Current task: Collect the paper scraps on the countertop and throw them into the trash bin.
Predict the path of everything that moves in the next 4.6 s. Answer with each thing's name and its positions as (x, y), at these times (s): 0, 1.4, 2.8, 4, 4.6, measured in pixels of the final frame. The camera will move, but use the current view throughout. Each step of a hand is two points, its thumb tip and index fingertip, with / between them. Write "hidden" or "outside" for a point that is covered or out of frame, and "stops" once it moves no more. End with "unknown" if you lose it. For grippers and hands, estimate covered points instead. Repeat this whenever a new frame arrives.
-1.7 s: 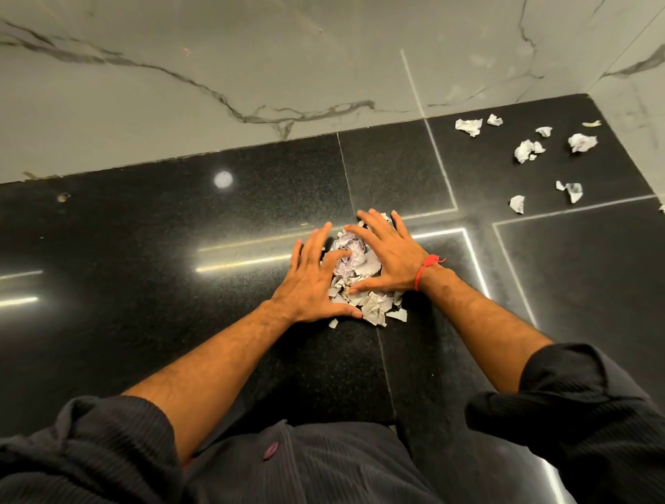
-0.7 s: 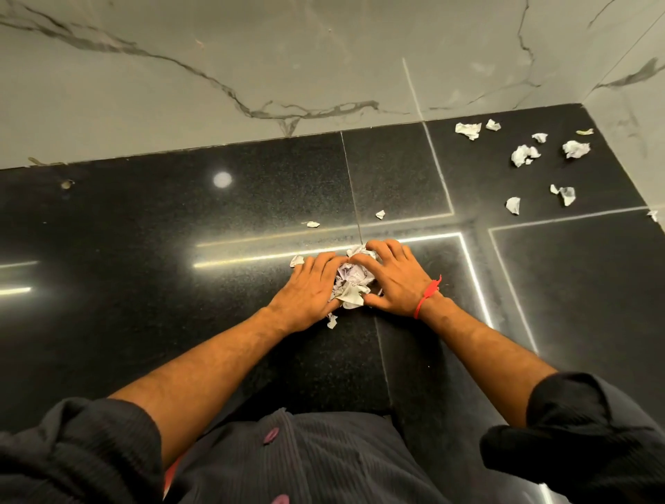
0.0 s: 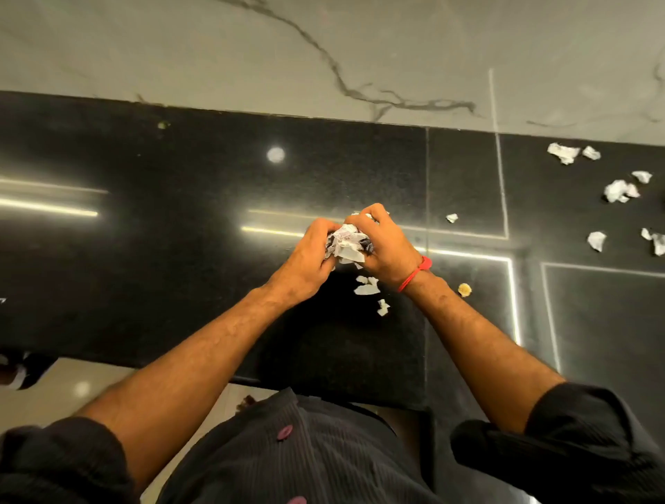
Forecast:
large bunch of crumpled paper scraps: (348, 244) (92, 414) (81, 437) stops
left hand: (341, 251)/(343, 233) (140, 455)/(139, 445) (26, 424)/(23, 406) (357, 325)/(353, 282) (344, 287)/(345, 254)
right hand: (339, 249)/(345, 229) (77, 422)/(72, 412) (10, 426)/(9, 421) (386, 346)/(390, 324) (362, 306)/(366, 283)

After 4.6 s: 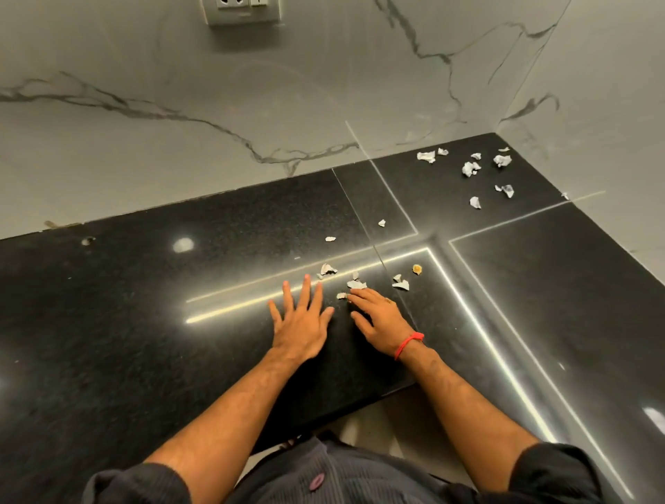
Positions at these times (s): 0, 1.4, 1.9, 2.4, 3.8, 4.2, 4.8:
small bunch of torn paper bits: (356, 284) (356, 284) (351, 292) (350, 295) outside outside hidden
left hand: (331, 307)/(317, 282) (349, 249)/(341, 230) (338, 288)/(330, 265) (352, 296)/(346, 273) outside outside outside
right hand: (352, 314)/(346, 297) (374, 240)/(378, 223) (371, 273)/(362, 258) (359, 302)/(349, 277) outside outside outside

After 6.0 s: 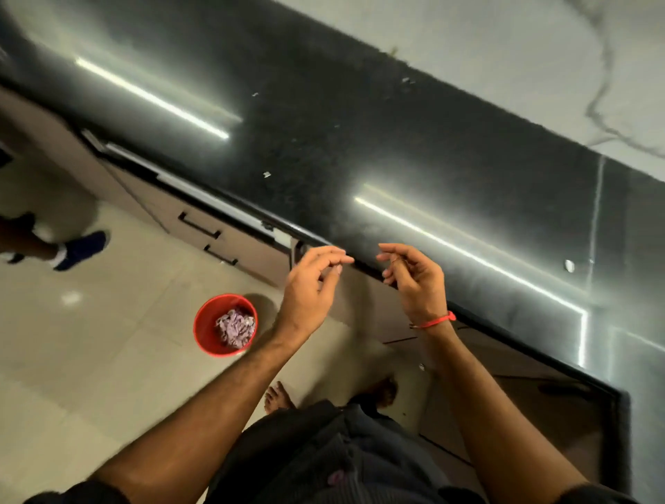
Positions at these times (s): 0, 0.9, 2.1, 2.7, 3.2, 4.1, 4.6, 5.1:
left hand: (336, 265)/(349, 258) (564, 300)/(571, 270) (658, 274)/outside outside outside outside outside outside
right hand: (395, 260)/(382, 251) (584, 326)/(571, 302) outside outside outside outside outside outside

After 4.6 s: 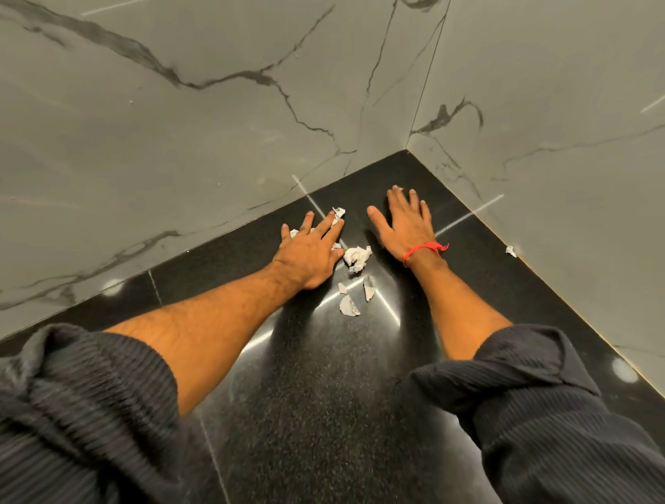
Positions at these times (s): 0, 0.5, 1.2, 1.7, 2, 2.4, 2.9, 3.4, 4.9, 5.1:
handful of crumpled white paper: (317, 241) (257, 331) outside outside outside outside outside outside outside outside
handful of white and grey paper scraps: (357, 283) (299, 374) outside outside outside outside outside outside outside outside
left hand: (343, 248)/(340, 218) (294, 337)/(296, 303) outside outside outside outside/(116, 490) outside outside outside outside
right hand: (371, 210)/(391, 192) (296, 332)/(296, 299) outside/(233, 463) outside/(178, 475) outside/(136, 496) outside outside outside outside outside

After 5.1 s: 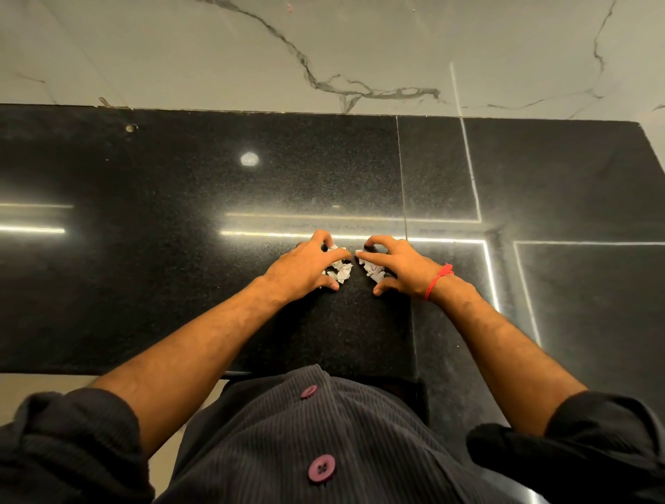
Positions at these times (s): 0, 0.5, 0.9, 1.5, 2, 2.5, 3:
handful of crumpled white paper: (337, 267) (337, 281) (299, 273) (238, 304) (48, 387) outside (87, 451)
handful of white and grey paper scraps: (374, 269) (364, 283) (388, 261) (322, 287) (119, 344) (17, 432) (94, 435)
left hand: (335, 287)/(347, 255) (336, 284)/(336, 278) (310, 268)/(305, 271) (249, 298)/(246, 301) (54, 379)/(53, 381) outside (85, 446)/(89, 446)
right hand: (374, 291)/(358, 253) (373, 281)/(356, 281) (395, 265)/(383, 256) (329, 298)/(317, 288) (109, 350)/(100, 345) (18, 443)/(7, 441) (91, 442)/(86, 439)

